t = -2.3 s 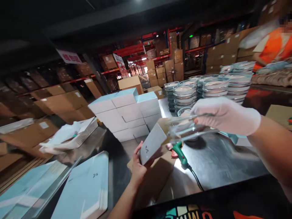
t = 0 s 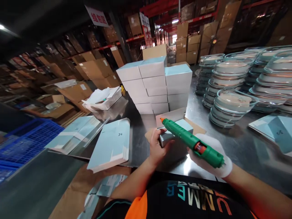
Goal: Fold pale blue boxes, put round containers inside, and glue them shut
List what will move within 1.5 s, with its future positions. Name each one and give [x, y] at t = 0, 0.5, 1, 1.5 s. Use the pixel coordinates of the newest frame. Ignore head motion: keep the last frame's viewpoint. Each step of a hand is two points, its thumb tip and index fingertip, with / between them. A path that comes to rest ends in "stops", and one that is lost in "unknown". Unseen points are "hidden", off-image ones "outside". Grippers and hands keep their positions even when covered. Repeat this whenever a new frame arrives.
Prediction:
pale blue box: [176, 135] [173, 142] [176, 141] [174, 139]
green hot glue gun: [194, 144] [205, 126] [201, 148] [201, 148]
right hand: [186, 148]/[187, 147] [197, 130]/[195, 134] [188, 126]/[182, 120] [184, 141]/[182, 135]

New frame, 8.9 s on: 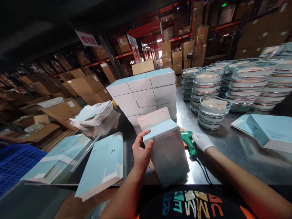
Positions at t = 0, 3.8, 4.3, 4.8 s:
green hot glue gun: [188, 142] [202, 129] [188, 134] [189, 140]
left hand: [153, 138]/[150, 132] [157, 142]/[155, 137] [165, 144]/[160, 137] [156, 141]/[154, 137]
right hand: [187, 130]/[191, 138] [190, 141]/[187, 134] [184, 142]/[187, 144] [189, 130]/[193, 138]

